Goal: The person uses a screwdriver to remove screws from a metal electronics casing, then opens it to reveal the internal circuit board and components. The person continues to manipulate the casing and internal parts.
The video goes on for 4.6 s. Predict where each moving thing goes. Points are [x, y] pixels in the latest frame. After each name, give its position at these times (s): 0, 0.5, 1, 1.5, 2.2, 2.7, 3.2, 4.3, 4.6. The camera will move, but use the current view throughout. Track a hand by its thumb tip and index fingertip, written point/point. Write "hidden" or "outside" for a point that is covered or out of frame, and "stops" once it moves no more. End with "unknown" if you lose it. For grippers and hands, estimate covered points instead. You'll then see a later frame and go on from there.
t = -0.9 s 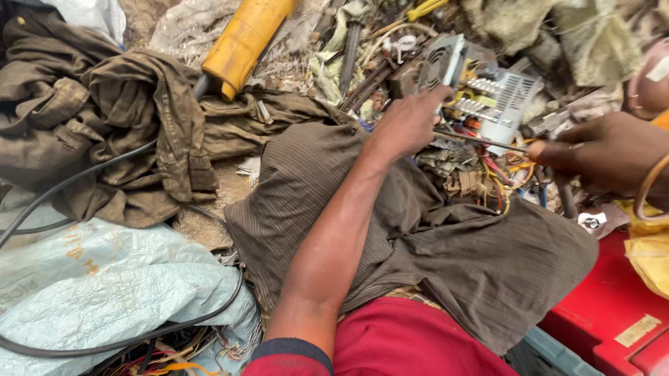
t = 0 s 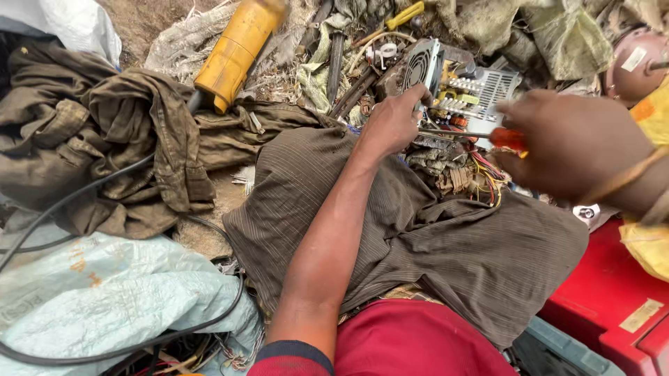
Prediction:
red-handled screwdriver: [493, 137] [499, 139] [496, 123] [476, 110] [468, 119] [551, 188] [541, 190] [550, 191] [548, 190]
left hand: [417, 114]/[426, 94] [425, 108]/[435, 101] [452, 116]/[442, 111] [397, 132]/[396, 123] [388, 115]/[387, 118] [389, 120]/[383, 124] [411, 133]/[403, 132] stops
right hand: [506, 151]/[527, 135] [506, 143]/[513, 134] [487, 114]/[511, 81] [445, 119]/[457, 105] [437, 124]/[449, 111] [505, 182]/[520, 175] [504, 187]/[518, 181] [516, 184]/[532, 179] [515, 185]/[530, 180]

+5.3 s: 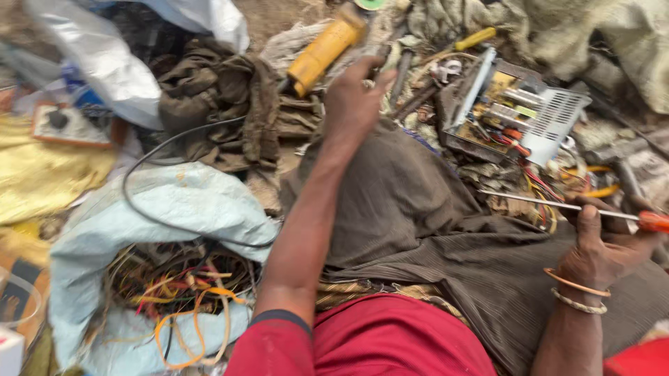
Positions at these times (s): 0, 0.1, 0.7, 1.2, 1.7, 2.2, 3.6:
red-handled screwdriver: [622, 216] [624, 216] [620, 68] [589, 30] [587, 24] [574, 28] [559, 34]
metal power supply casing with circuit board: [512, 110] [512, 110] [512, 110] [519, 115] [512, 119] [505, 102] [522, 121]
left hand: [393, 73]/[378, 59] [445, 71]/[434, 61] [493, 103]/[512, 74] [480, 107]/[508, 67] [481, 107]/[503, 70] [471, 120]/[503, 70] [502, 82]/[504, 72]
right hand: [594, 206]/[631, 203] [618, 212]/[646, 208] [622, 73]/outside [561, 36]/outside [556, 32]/outside outside/[593, 11] [537, 54]/[560, 13]

